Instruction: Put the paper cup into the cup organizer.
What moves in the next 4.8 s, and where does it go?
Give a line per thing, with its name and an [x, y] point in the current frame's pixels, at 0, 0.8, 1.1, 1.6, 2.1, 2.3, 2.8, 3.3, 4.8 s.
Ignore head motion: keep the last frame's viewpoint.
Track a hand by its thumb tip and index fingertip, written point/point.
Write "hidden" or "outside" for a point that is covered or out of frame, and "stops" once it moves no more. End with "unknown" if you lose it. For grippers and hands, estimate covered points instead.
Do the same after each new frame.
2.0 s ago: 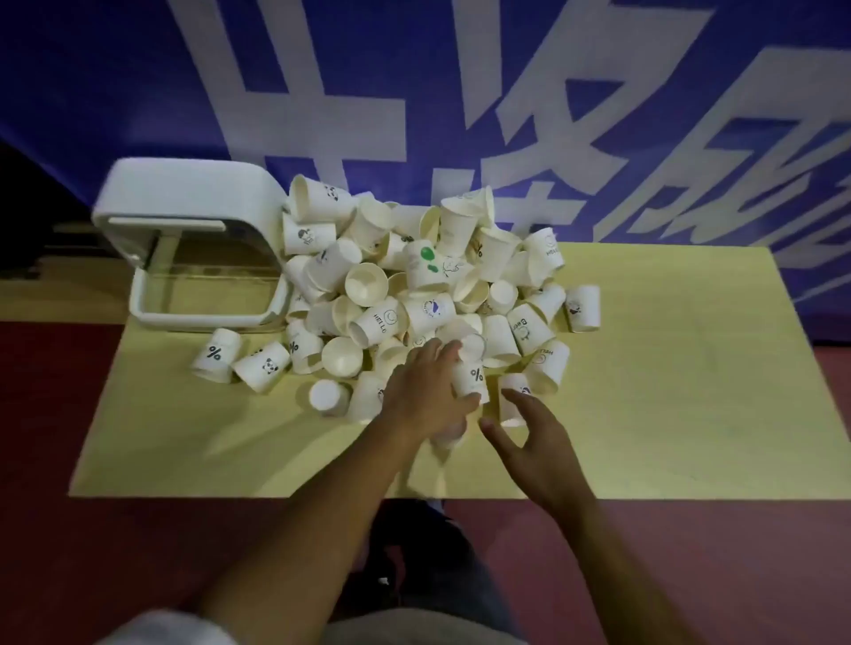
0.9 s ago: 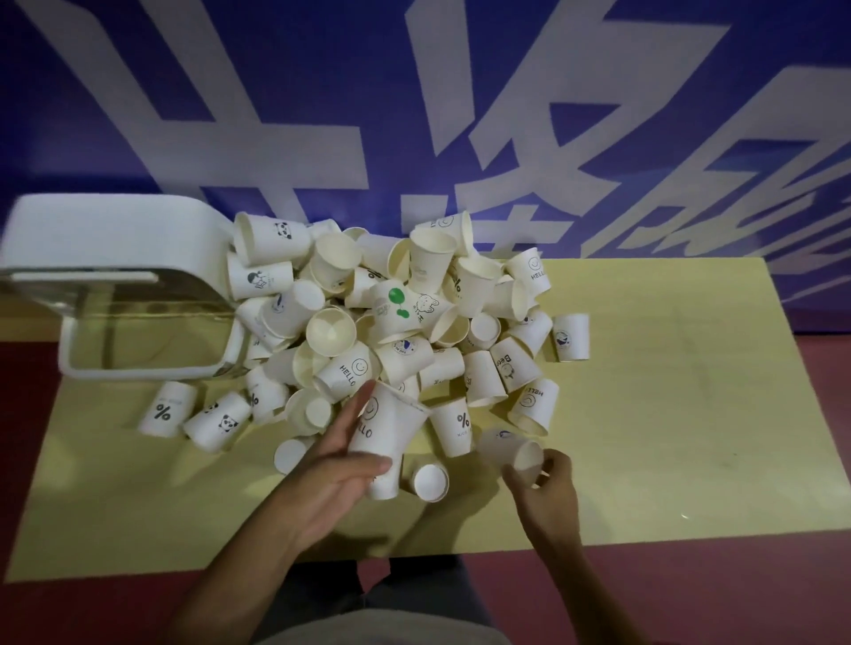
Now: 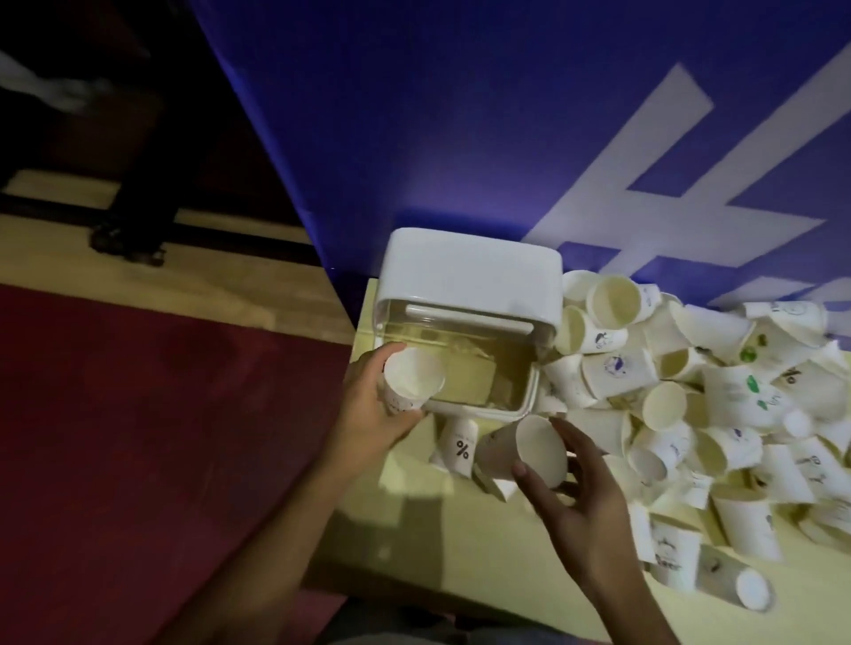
white paper cup with blue logo: [523, 452] [490, 413] [461, 379] [418, 369] [410, 372] stops
white HELLO smiley paper cup: [661, 450] [661, 450] [661, 450] [661, 450] [661, 450] [661, 450] [661, 450] [661, 450] [558, 450]
white paper cup with blue logo: [729, 450] [729, 450] [729, 450] [729, 450] [729, 450] [729, 450] [729, 450] [729, 450] [689, 462]
left hand: [421, 416]/[406, 350] [420, 398]/[415, 344] [422, 399]/[409, 342] [385, 358]/[393, 342] [388, 368]/[401, 346] [394, 373]/[399, 349] [638, 428]/[627, 390] [689, 487]/[657, 431] [601, 472]/[573, 432]
right hand: [518, 467]/[551, 423] [478, 431]/[511, 391] [444, 394]/[477, 352] [401, 385]/[430, 343] [402, 382]/[422, 339] [427, 385]/[451, 352] [634, 514]/[633, 497] [783, 571]/[783, 555] [683, 473]/[707, 439]

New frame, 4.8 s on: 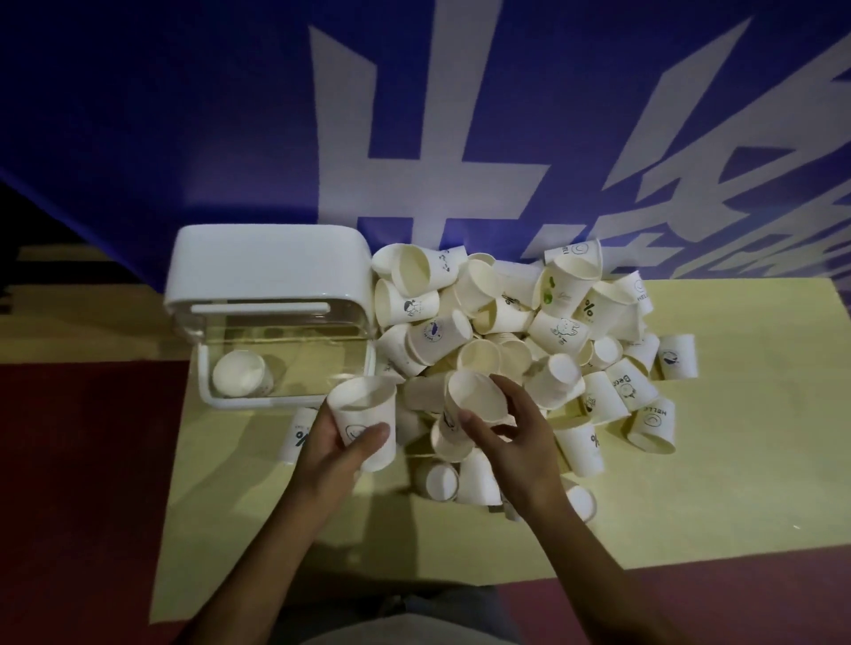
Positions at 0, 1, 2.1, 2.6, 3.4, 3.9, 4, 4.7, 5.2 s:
white HELLO smiley paper cup: [363, 419] [128, 421] [197, 371] [240, 371] stops
white paper cup with blue logo: [472, 403] [212, 363] hidden hidden hidden hidden hidden hidden hidden
white paper cup with blue logo: [437, 479] [437, 479] [437, 479] [437, 479] [437, 479] [437, 479] [437, 479] [419, 459] [358, 461]
white paper cup with blue logo: [577, 501] [577, 501] [577, 501] [577, 501] [577, 501] [577, 501] [577, 501] [574, 489] [512, 485]
left hand: [392, 431]/[372, 399] [117, 428]/[118, 399] [211, 400]/[178, 346] [248, 393]/[232, 351] [309, 442]/[308, 402] [461, 503]/[451, 459] [467, 507]/[452, 462] [428, 490]/[409, 467] [369, 488]/[356, 434]
right hand: [462, 415]/[488, 379] [196, 390]/[231, 342] [218, 363]/[222, 345] [247, 385]/[261, 347] [344, 438]/[354, 410] [518, 508]/[523, 482] [541, 515]/[545, 491] [577, 511]/[596, 493] [523, 498]/[534, 453]

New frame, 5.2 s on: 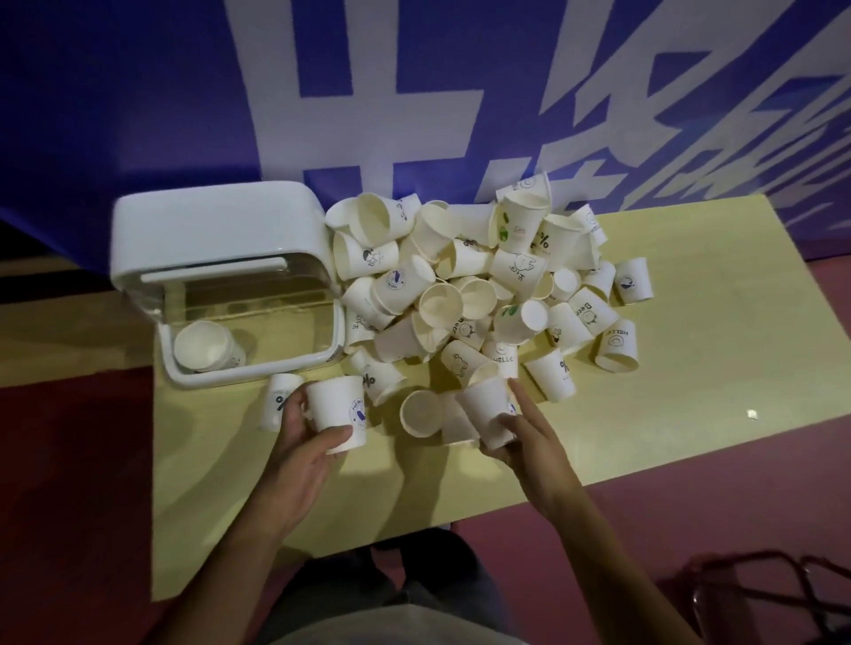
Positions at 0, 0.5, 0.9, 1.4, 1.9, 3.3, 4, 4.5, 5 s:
white paper cup with blue logo: [336, 411] [211, 405] [177, 397] [161, 353] [205, 346] hidden hidden hidden hidden
white paper cup with blue logo: [489, 411] [301, 392] [238, 391] [252, 350] [266, 347] [205, 344] stops
white paper cup: [422, 412] [422, 412] [422, 412] [422, 412] [422, 412] [422, 412] [422, 412] [423, 400] [420, 394]
left hand: [348, 430]/[329, 384] [194, 405]/[181, 375] [152, 392]/[143, 366] [164, 370]/[122, 321] [208, 364]/[175, 317] [183, 352]/[179, 325] [423, 426]/[422, 369] [439, 418]/[418, 377] [437, 411]/[413, 366]
right hand: [501, 420]/[507, 378] [298, 397]/[310, 344] [213, 385]/[234, 357] [228, 374]/[250, 314] [239, 371]/[265, 315] [184, 352]/[213, 307] [477, 415]/[467, 408] [468, 394]/[505, 359] [460, 383]/[493, 353]

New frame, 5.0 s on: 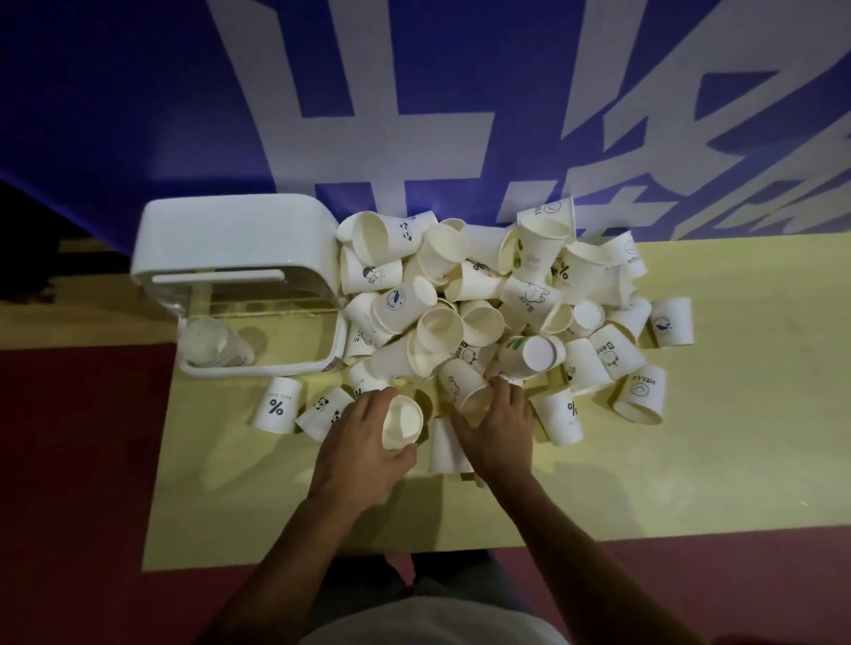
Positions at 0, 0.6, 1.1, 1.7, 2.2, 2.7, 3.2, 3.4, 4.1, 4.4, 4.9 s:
white paper cup: [400, 422] [283, 383] [135, 379] [114, 369] [146, 338] [209, 338] stops
white paper cup with animal drawing: [465, 387] [364, 370] [197, 341] [208, 339] hidden hidden hidden hidden hidden hidden hidden
white paper cup with green tree print: [527, 355] [527, 355] [527, 355] [527, 355] [527, 355] [527, 355] [527, 355] [527, 355] [527, 355] [547, 356] [495, 344]
left hand: [413, 443]/[396, 392] [297, 403]/[275, 351] [145, 400]/[118, 353] [120, 386]/[94, 343] [151, 360]/[127, 313] [209, 352]/[197, 311] [201, 359]/[186, 316] [200, 363]/[197, 332] [510, 419]/[506, 362] [552, 382]/[547, 329] [506, 368]/[476, 328]
right hand: [449, 414]/[491, 386] [323, 386]/[375, 345] [153, 363]/[191, 315] [171, 355]/[208, 313] [152, 334]/[146, 312] [207, 345]/[213, 317] [212, 340]/[229, 312] [264, 360]/[278, 336] [549, 448]/[549, 421] [620, 464]/[614, 440] [636, 386]/[656, 422]

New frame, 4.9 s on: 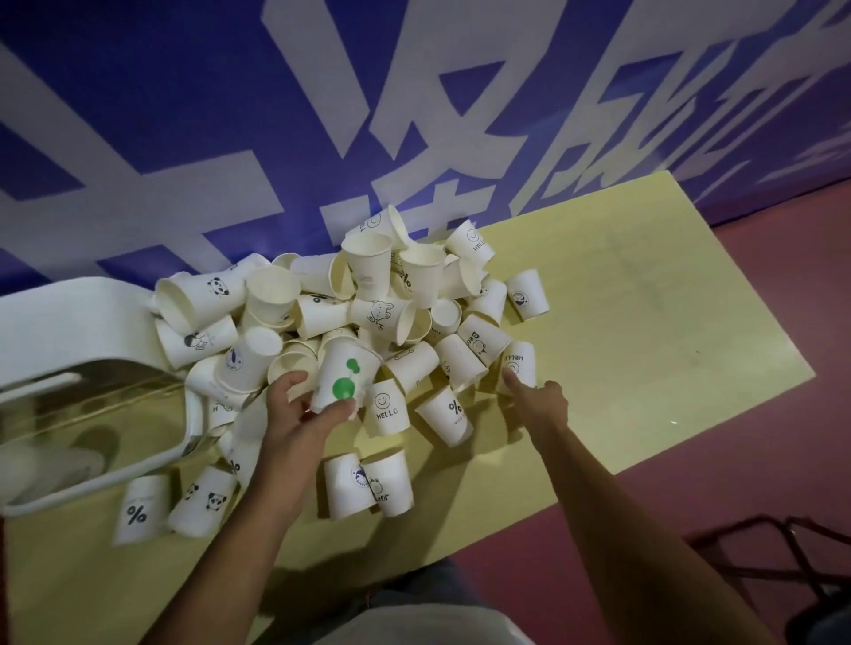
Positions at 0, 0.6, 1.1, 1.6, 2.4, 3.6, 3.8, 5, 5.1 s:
white paper cup with green tree print: [344, 376] [335, 388] [133, 469] outside [27, 467] hidden hidden hidden hidden
white HELLO smiley paper cup: [517, 368] [484, 352] [204, 436] [14, 499] [3, 476] stops
white paper cup: [262, 415] [262, 415] [262, 415] [262, 415] [262, 415] [262, 415] [262, 415] [279, 420] [280, 420]
left hand: [351, 401]/[311, 370] [342, 422]/[308, 359] [133, 504]/[78, 451] outside [22, 487]/outside outside outside [297, 433]/[267, 383] [292, 440]/[261, 391]
right hand: [504, 368]/[536, 392] [474, 352]/[520, 343] [168, 455]/[224, 385] outside/[17, 455] outside outside outside/[36, 451] [450, 465]/[445, 482] [457, 448]/[458, 442]

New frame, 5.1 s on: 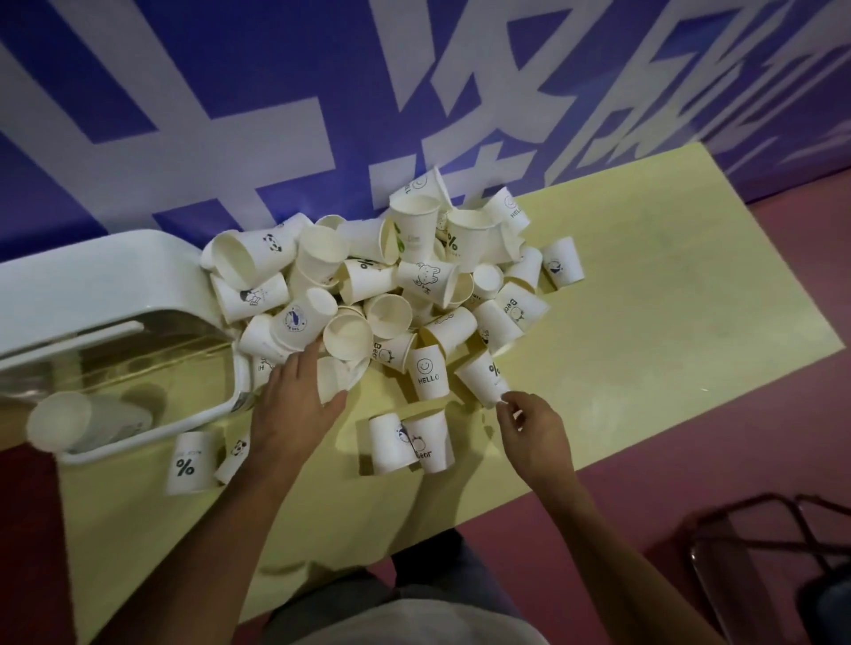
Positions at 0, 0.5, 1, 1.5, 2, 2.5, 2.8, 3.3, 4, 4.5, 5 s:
white paper cup: [328, 378] [302, 397] [304, 397] [138, 439] outside [85, 415] hidden hidden hidden hidden hidden
white paper cup with percent sign: [483, 378] [478, 372] [474, 360] [256, 391] [92, 427] [82, 412] [19, 416] [45, 415] [56, 422] stops
left hand: [342, 396]/[311, 348] [330, 409]/[284, 376] [326, 417]/[297, 373] [147, 463]/[116, 412] outside [78, 433]/[48, 394] [78, 445]/[37, 395] [10, 430]/[18, 399] outside/[0, 423] [232, 405]/[224, 360] [282, 273]/[231, 225]
right hand: [503, 406]/[501, 402] [467, 388]/[486, 357] [457, 381]/[484, 335] [231, 423]/[274, 356] [66, 467]/[96, 392] [54, 454]/[89, 379] outside/[32, 377] [26, 434]/[61, 376] [93, 438]/[135, 403] [306, 447]/[311, 433] [439, 419]/[435, 408]

